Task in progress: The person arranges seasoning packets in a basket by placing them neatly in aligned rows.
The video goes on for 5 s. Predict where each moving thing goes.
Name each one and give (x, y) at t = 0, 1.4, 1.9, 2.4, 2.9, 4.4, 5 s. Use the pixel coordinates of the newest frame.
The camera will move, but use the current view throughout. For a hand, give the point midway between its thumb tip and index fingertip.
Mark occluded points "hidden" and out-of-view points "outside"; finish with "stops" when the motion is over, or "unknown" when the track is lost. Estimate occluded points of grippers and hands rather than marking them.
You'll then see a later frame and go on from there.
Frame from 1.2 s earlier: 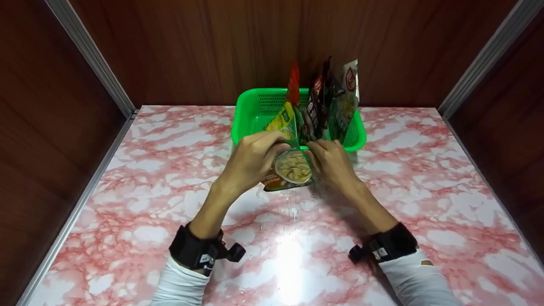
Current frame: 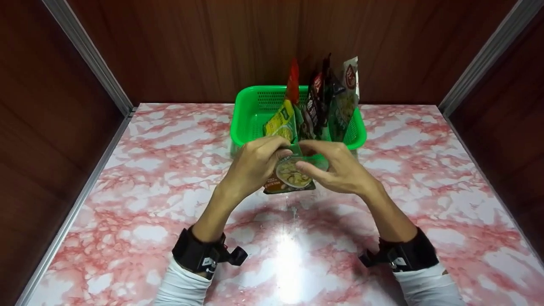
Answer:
green and brown soup seasoning packet: (290, 173) (300, 152) (306, 145) (307, 144) (309, 153) (319, 145) (321, 143)
left hand: (295, 150) (287, 124) (302, 145) (305, 151) (305, 159) (269, 133) (263, 144)
right hand: (301, 155) (318, 152) (322, 143) (322, 143) (326, 146) (341, 142) (344, 141)

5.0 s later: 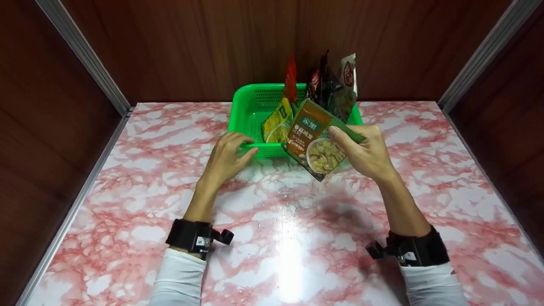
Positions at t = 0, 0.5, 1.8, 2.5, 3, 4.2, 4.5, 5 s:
green and brown soup seasoning packet: (319, 140) (318, 137) (270, 106) (262, 122) (265, 124) (268, 125) stops
right hand: (343, 138) (340, 135) (276, 100) (271, 118) (275, 121) (284, 123) (288, 124) (293, 125)

